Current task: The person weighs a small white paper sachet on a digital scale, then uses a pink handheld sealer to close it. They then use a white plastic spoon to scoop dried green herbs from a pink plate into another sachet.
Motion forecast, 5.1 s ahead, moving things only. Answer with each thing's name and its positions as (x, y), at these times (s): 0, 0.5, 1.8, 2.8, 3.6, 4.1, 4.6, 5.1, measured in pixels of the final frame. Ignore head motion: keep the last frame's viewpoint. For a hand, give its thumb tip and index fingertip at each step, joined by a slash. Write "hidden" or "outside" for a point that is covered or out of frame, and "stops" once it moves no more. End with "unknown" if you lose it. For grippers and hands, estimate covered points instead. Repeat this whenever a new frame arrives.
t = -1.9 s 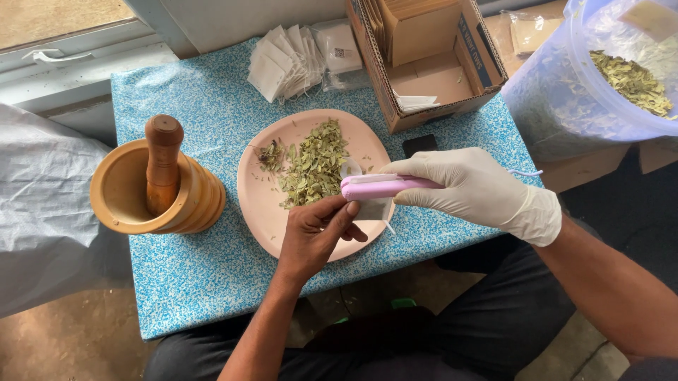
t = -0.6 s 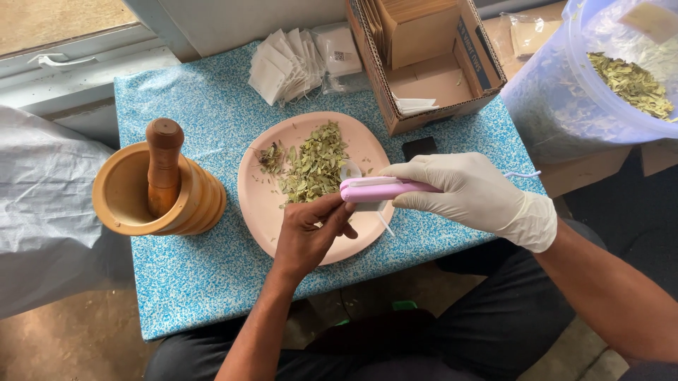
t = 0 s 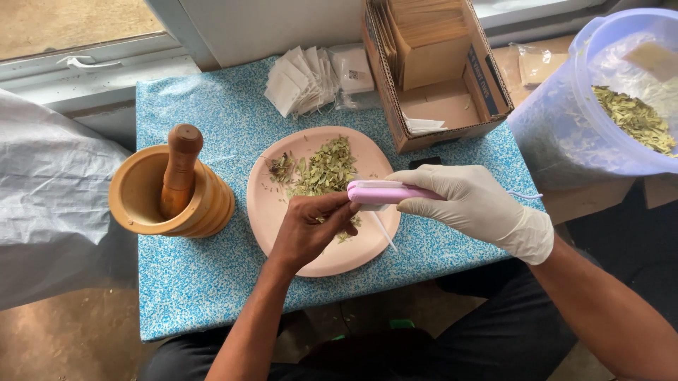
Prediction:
pink handheld sealer: (403, 192) (424, 190) (485, 173) (492, 180) stops
filled white paper sachet: (372, 205) (362, 193) (341, 182) (370, 201) (424, 100) (421, 115) (423, 123) (420, 121)
left hand: (358, 208)/(367, 193) (352, 207)/(358, 195) (327, 199)/(333, 186) (360, 212)/(368, 197) (307, 194)/(319, 186) (301, 192)/(313, 180) (297, 192)/(306, 184) (284, 187)/(290, 175)
right hand: (397, 202)/(385, 178) (416, 203)/(410, 169) (478, 188)/(504, 149) (378, 194)/(371, 189) (427, 91)/(430, 96) (418, 111)/(414, 107) (419, 104)/(420, 114) (462, 96)/(445, 101)

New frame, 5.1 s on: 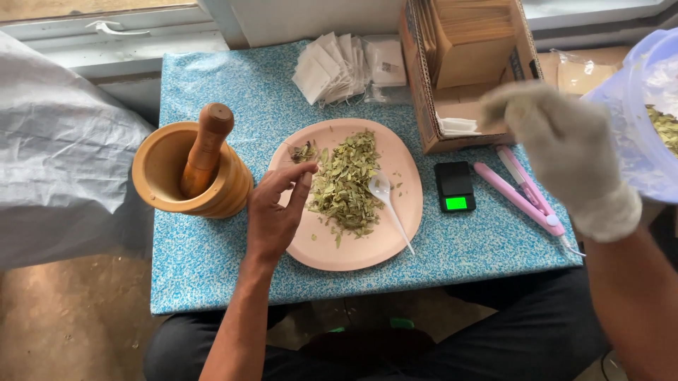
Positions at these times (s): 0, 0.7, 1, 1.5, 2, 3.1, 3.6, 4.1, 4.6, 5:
left hand: (310, 178)/(317, 166) (308, 181)/(317, 167) (311, 200)/(316, 186) (302, 201)/(309, 188) (301, 207)/(304, 198) (306, 209)/(311, 199) stops
right hand: (512, 103)/(491, 106) (374, 207)/(379, 193) (367, 198)/(374, 194) (386, 174)/(382, 170) (316, 139)/(316, 137) (373, 212)/(384, 200) (373, 205)/(381, 202) (381, 196)/(378, 195) (375, 190)/(372, 185) (364, 210)/(368, 203)

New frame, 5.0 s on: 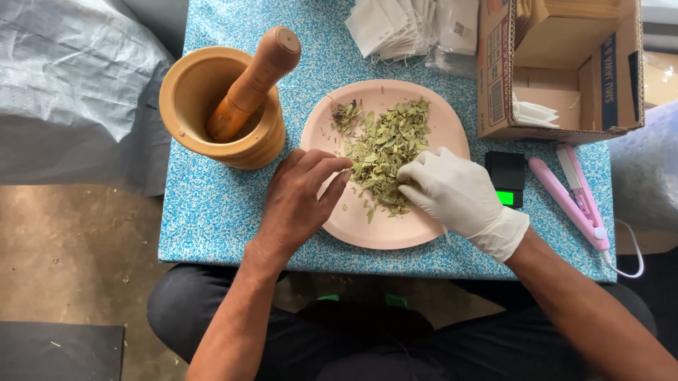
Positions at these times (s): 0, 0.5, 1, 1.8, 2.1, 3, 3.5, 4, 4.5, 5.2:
white plastic spoon: (445, 233) (445, 233) (445, 233) (445, 233) (445, 233) (434, 186) (433, 181) (457, 131) (427, 126) (449, 157)
left hand: (347, 175)/(352, 165) (349, 177)/(356, 167) (353, 180)/(360, 169) (348, 178)/(353, 171) (350, 179)/(354, 169) (346, 182)/(346, 176) (338, 186)/(340, 183) (333, 193)/(333, 184) (334, 191)/(339, 181) (335, 189)/(341, 178)
right hand: (402, 187)/(407, 180) (418, 183)/(419, 181) (418, 179)/(410, 174) (396, 129)/(385, 115) (360, 106)/(352, 95) (419, 188)/(454, 196) (430, 191)/(455, 199) (454, 134)/(490, 143) (436, 131)/(445, 126) (457, 164)/(452, 149)

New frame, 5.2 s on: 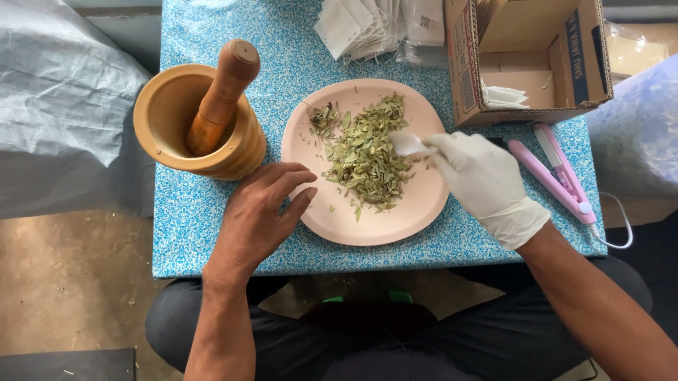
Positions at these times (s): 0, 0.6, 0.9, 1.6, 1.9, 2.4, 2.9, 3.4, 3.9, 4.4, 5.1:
white plastic spoon: (424, 148) (435, 151) (422, 150) (386, 151) stops
right hand: (435, 154)/(429, 140) (451, 157)/(447, 146) (433, 155)/(430, 145) (398, 179)/(395, 162) (409, 172)/(409, 160) (401, 170)/(411, 166) (383, 126)/(385, 119) (323, 107)/(329, 105) (391, 175)/(386, 173) (374, 199)/(377, 195) (394, 184)/(395, 181)

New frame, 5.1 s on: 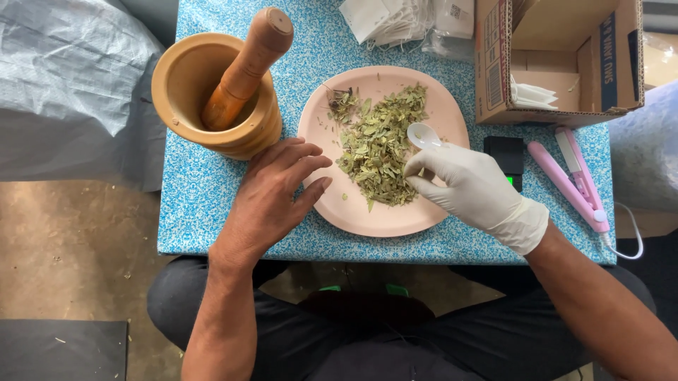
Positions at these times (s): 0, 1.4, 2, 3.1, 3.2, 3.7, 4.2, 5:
right hand: (413, 179)/(414, 175) (384, 182)/(381, 185) (396, 160)/(387, 153) (389, 127)/(378, 126) (372, 108)/(360, 105) (345, 84)/(340, 79) (471, 105)/(467, 103) (377, 22)/(365, 13)

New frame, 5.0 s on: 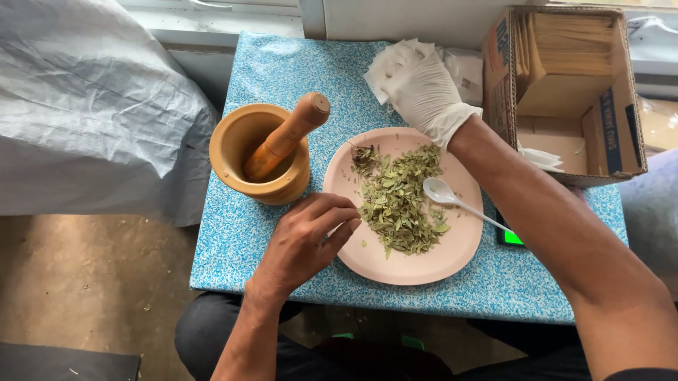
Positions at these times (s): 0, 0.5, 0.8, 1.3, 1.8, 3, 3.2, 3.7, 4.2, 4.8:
empty white paper sachet: (394, 66) (407, 61) (434, 59) (453, 26) (422, 193) (415, 200) (426, 202) (430, 208) (432, 216) (424, 206)
left hand: (357, 221)/(357, 216) (361, 220)/(359, 214) (364, 220)/(362, 214) (364, 218)/(364, 210) (427, 213)/(419, 185) (419, 194)/(426, 188) (426, 196)/(438, 181) (421, 202)/(446, 183) (429, 212)/(449, 194) (412, 196)/(424, 193)
right hand: (400, 91)/(389, 83) (421, 38)/(411, 39) (437, 54)/(437, 49) (474, 15)/outside (424, 197)/(427, 192) (444, 202)/(434, 190) (450, 199)/(438, 195) (458, 203)/(437, 199) (453, 213)/(449, 207) (457, 191)/(452, 159)

